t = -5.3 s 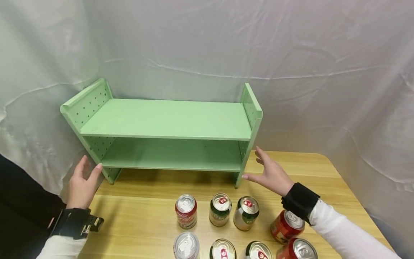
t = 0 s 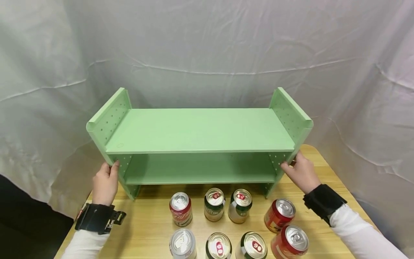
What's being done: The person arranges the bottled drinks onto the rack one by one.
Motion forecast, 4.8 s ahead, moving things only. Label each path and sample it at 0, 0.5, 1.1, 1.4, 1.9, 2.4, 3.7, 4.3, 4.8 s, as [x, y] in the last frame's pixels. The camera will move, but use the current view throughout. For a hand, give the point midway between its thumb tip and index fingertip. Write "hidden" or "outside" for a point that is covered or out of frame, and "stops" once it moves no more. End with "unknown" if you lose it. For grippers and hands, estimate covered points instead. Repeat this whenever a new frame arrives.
green two-tier rack: [201, 145] [209, 146] [216, 148] [220, 149] [223, 149] [223, 149] [219, 150] stops
left hand: [118, 166] [126, 168] [132, 169] [135, 170] [137, 171] [137, 170] [137, 155] stops
right hand: [287, 156] [297, 158] [305, 161] [309, 163] [312, 166] [312, 165] [326, 179] [309, 218] [302, 229]

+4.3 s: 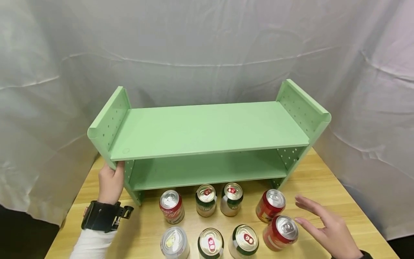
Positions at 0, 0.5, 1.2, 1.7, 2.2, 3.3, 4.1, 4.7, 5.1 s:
red cola can with white and purple band: [280, 234] [280, 234] [280, 234] [281, 232] [281, 233] [289, 229] [296, 210] [302, 194] [303, 180]
right hand: [298, 209] [292, 220] [284, 226] [280, 229] [278, 229] [284, 224] [291, 205] [297, 191] [300, 176]

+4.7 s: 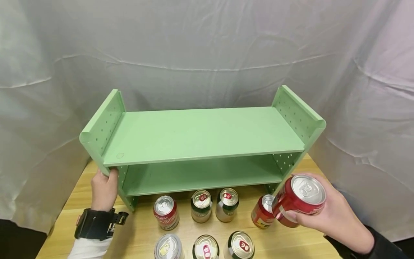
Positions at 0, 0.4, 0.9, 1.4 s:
red cola can with white and purple band: [298, 200] [299, 186] [301, 161] [301, 142]
right hand: [293, 197] [296, 182] [298, 156] [299, 137]

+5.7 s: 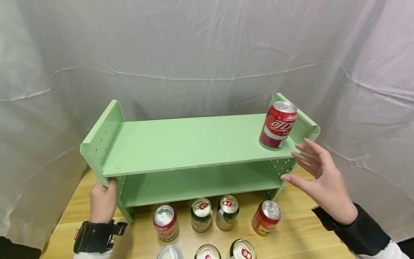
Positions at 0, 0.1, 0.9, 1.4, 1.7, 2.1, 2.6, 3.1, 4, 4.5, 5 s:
right hand: [296, 160] [295, 164] [282, 186] [276, 193] [276, 199] [272, 204] [270, 207] [267, 209] [265, 216] [264, 215] [268, 213]

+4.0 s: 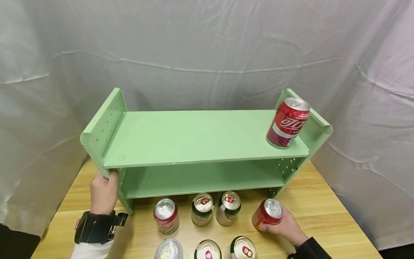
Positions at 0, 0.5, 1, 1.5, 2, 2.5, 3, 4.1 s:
red cola can with yellow and black pattern: [267, 215] [267, 215] [271, 213] [276, 211] [283, 205] [287, 203] [287, 189] [255, 165]
right hand: [266, 214] [265, 213] [269, 211] [273, 207] [279, 202] [283, 200] [282, 186] [253, 161]

